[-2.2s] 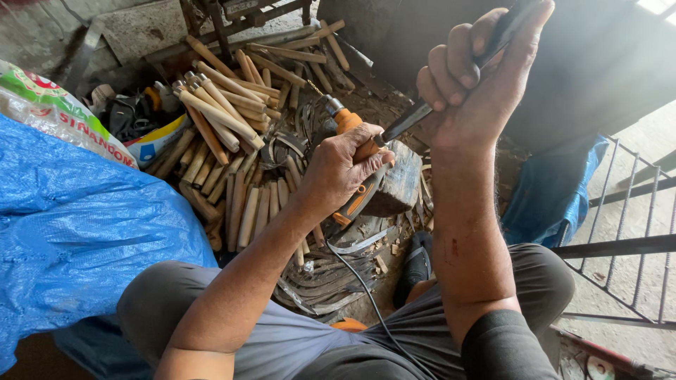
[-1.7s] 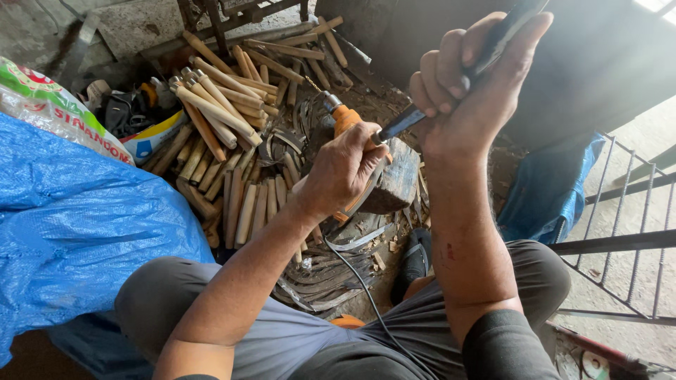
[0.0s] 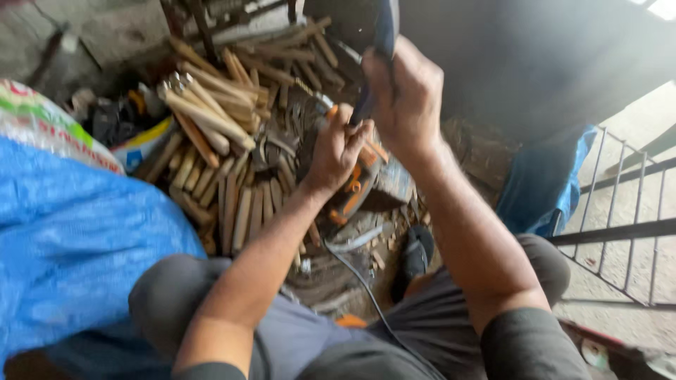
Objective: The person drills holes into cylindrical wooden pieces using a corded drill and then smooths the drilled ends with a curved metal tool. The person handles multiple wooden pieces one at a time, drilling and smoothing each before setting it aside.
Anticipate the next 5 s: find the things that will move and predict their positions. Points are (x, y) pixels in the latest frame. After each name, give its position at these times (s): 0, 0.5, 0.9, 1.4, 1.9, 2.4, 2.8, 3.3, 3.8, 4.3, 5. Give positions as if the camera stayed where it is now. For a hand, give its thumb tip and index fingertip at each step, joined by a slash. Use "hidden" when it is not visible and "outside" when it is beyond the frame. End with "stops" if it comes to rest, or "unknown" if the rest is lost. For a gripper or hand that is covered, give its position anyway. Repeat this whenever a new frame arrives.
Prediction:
reddish-tan wooden handle: (340, 158) (333, 184) (341, 197) (335, 194) (325, 179) (325, 180) (324, 182) (333, 205) (337, 214) (336, 221) (368, 196)
curved sickle blade with markings: (384, 44) (375, 45) (368, 45) (368, 47) (366, 53) (355, 43) (349, 34) (356, 46) (380, 47) (439, 80) (460, 103)
black pen with pale tip: hidden hidden hidden hidden hidden hidden (403, 159) (424, 181) (420, 176) (473, 109) (458, 127)
small metal ferrule ring: hidden (351, 126) (352, 130) (349, 130) (343, 124) (339, 119) (336, 115) (344, 120) (358, 130) (382, 161) (389, 180)
left hand: (369, 122)/(357, 120) (341, 145)/(358, 131) (337, 141)/(367, 133) (343, 138)/(363, 133) (346, 136)/(352, 116) (340, 133)/(346, 111) (332, 127)/(345, 110) (332, 130)/(355, 117) (340, 138)/(367, 126) (375, 173)/(387, 151) (388, 206)/(387, 172)

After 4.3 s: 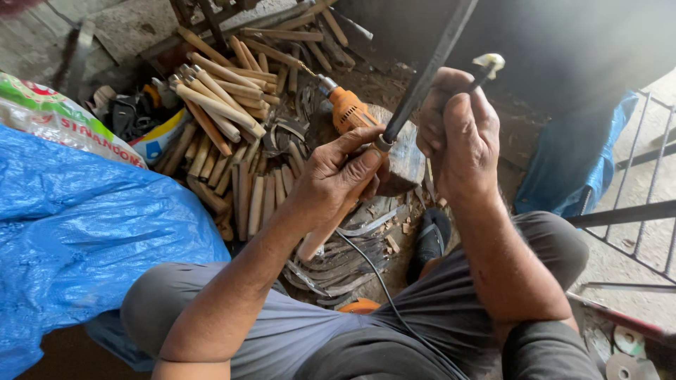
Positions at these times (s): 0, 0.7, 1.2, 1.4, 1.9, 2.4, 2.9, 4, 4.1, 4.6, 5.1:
reddish-tan wooden handle: (338, 206) (372, 179) (380, 181) (381, 181) (383, 181) (382, 181) (382, 180) stops
curved sickle blade with markings: (441, 53) (467, 76) (493, 83) (497, 83) (495, 84) (486, 82) (482, 82) (482, 81) stops
black pen with pale tip: (477, 82) (464, 103) (500, 100) (502, 106) (492, 112) (480, 115) (476, 114) (476, 111) stops
small metal ferrule ring: (383, 142) (394, 163) (409, 164) (409, 165) (407, 166) (403, 167) (402, 167) (401, 165) stops
left hand: (376, 156)/(390, 132) (392, 190)/(392, 154) (397, 194)/(402, 162) (397, 196)/(401, 165) (399, 196)/(402, 161) (401, 195)/(403, 159) (399, 193)/(402, 159) (400, 191)/(401, 157) (400, 190)/(401, 157) (401, 190)/(403, 157) (396, 184)/(399, 155)
right hand: (455, 100)/(428, 89) (433, 99)/(415, 102) (463, 97)/(444, 101) (465, 100)/(444, 104) (455, 109)/(437, 108) (445, 113)/(428, 111) stops

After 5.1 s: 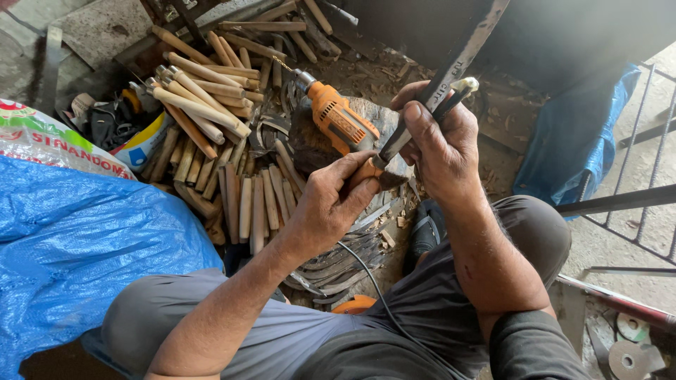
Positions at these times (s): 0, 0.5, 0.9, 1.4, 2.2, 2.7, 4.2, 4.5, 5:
reddish-tan wooden handle: (358, 177) (336, 221) (336, 232) (319, 208) (346, 162) (344, 167) (284, 167) (257, 117) (276, 125)
curved sickle blade with markings: (455, 68) (442, 59) (416, 58) (341, 28) (456, 51) (458, 43) (267, 82) (246, 87) (267, 104)
black pen with pale tip: (449, 102) (432, 97) (407, 99) (429, 100) (431, 93) (426, 99) (344, 127) (377, 116) (374, 124)
small metal ferrule ring: (378, 161) (375, 163) (368, 161) (330, 126) (371, 146) (369, 145) (336, 170) (307, 141) (310, 137)
left hand: (375, 184)/(379, 153) (361, 172)/(382, 157) (356, 167)/(380, 155) (319, 130)/(346, 127) (365, 167)/(364, 142) (373, 172)/(369, 129) (306, 114)/(307, 115) (285, 99)/(278, 99) (296, 110)/(290, 111)
right hand: (417, 108)/(400, 107) (403, 105)/(392, 103) (391, 105)/(383, 101) (414, 110)/(389, 109) (408, 97)/(400, 101) (402, 106)/(394, 101) (341, 141)/(338, 147) (363, 119)/(361, 117) (364, 127)/(370, 122)

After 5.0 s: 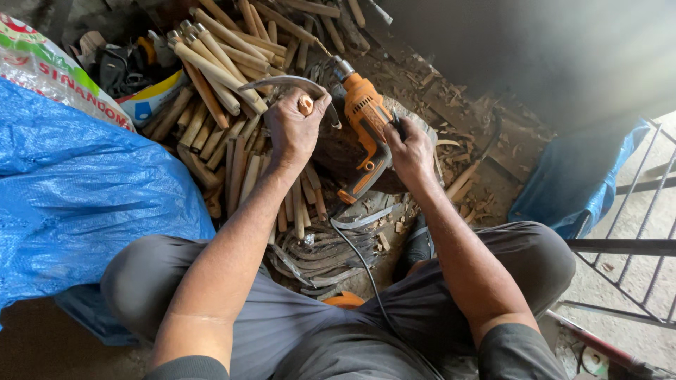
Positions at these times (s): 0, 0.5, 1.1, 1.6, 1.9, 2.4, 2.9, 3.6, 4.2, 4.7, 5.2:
reddish-tan wooden handle: (305, 107) (316, 105) (300, 111) (297, 110) (299, 102) (313, 104) (316, 108) (307, 149) (299, 158) (291, 140) (281, 167)
curved sickle blade with markings: (301, 83) (303, 72) (281, 82) (271, 73) (280, 71) (296, 70) (297, 71) (293, 77) (284, 93) (307, 93) (290, 99)
black pen with pale tip: (398, 126) (422, 127) (392, 209) (379, 214) (386, 220) (468, 233) (365, 156) (414, 175) (449, 187) hidden hidden
small metal ferrule ring: (337, 126) (339, 128) (336, 129) (334, 130) (335, 128) (338, 127) (345, 140) (355, 158) hidden hidden hidden
dark curved sickle blade: hidden hidden hidden hidden (365, 227) (422, 218) (349, 115) (406, 115) (466, 140) (371, 243) (351, 227)
left hand: (329, 96)/(322, 95) (336, 98)/(326, 100) (318, 103)/(308, 104) (314, 102)/(306, 103) (316, 92)/(307, 96) (328, 94)/(318, 96) (331, 97)/(320, 98) (323, 96)/(318, 106) (310, 104)/(305, 111) (296, 74)/(298, 77) (305, 110)/(300, 117)
right hand: (389, 127)/(394, 123) (409, 127)/(408, 127) (387, 210)/(390, 200) (370, 216)/(367, 204) (389, 223)/(387, 220) (457, 243)/(459, 238) (360, 156)/(367, 154) (403, 169)/(407, 165) (435, 179)/(434, 180) (366, 219)/(364, 224) (354, 222)/(357, 222)

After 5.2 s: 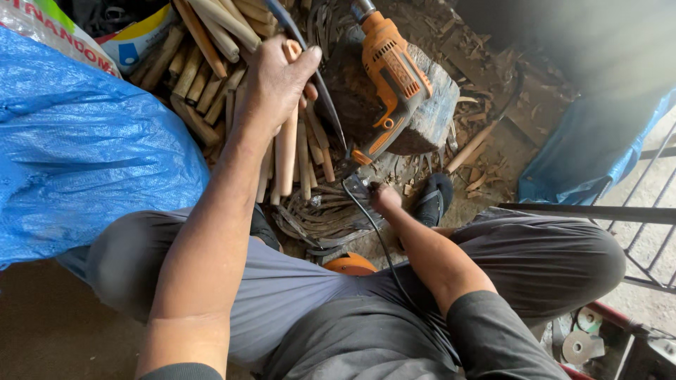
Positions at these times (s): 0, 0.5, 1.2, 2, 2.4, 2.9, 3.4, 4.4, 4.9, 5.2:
reddish-tan wooden handle: (288, 121) (327, 199) (337, 225) (316, 209) (286, 122) (488, 67) (493, 175) stops
curved sickle blade with markings: (299, 40) (287, 156) (304, 179) hidden hidden hidden hidden hidden hidden hidden
pale wooden handle: hidden hidden hidden hidden hidden hidden (279, 176) (285, 18) (283, 29) (281, 35)
left hand: (316, 55)/(309, 63) (308, 145)/(309, 151) (332, 170)/(327, 175) (315, 148)/(311, 161) (249, 44)/(251, 57) outside (304, 160)/(284, 144) (275, 42)/(268, 23) (238, 1)/outside outside
right hand: (361, 184)/(364, 184) (358, 165)/(359, 165) (376, 202)/(382, 194) (362, 194)/(360, 185) (422, 177)/(425, 170) (506, 121)/(521, 115) (524, 133)/(533, 142) (419, 87)/(428, 74) (418, 90)/(424, 81) (421, 88)/(426, 81)

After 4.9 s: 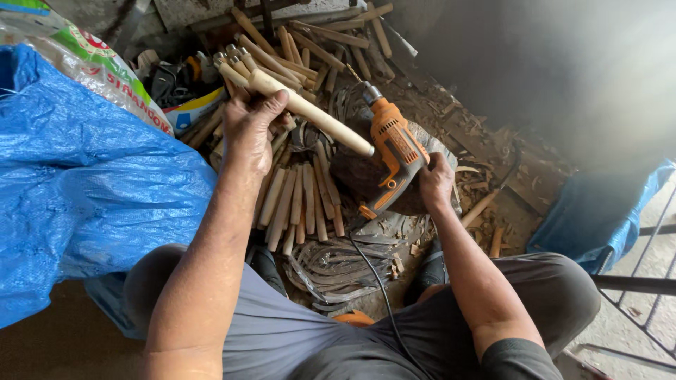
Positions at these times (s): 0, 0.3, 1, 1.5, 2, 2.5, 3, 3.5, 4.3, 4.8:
small metal ferrule ring: hidden hidden (391, 158) (410, 169) (407, 170) (397, 162) (354, 167) (345, 169) (329, 164) (309, 104)
pale wooden handle: (313, 113) (310, 116) (330, 108) (351, 107) (364, 103) (367, 117) (333, 106) (333, 90) (312, 87) (283, 71)
orange corded drill: (397, 145) (397, 145) (397, 145) (397, 145) (397, 145) (397, 145) (397, 145) (399, 146) (401, 143) (429, 205)
left hand: (282, 94)/(275, 88) (277, 86)/(277, 86) (282, 80)/(294, 70) (331, 94)/(328, 77) (350, 101)/(348, 86) (347, 106)/(353, 105) (321, 101)/(336, 94) (318, 78)/(339, 72) (292, 63)/(320, 59) (257, 50)/(284, 51)
right hand: (423, 161)/(428, 155) (426, 160)/(430, 154) (405, 169)/(408, 148) (404, 180)/(416, 161) (407, 181)/(415, 162) (406, 176)/(410, 159) (414, 180)/(420, 182) (397, 177)/(390, 175) (401, 179)/(396, 164) (408, 262)/(409, 242)

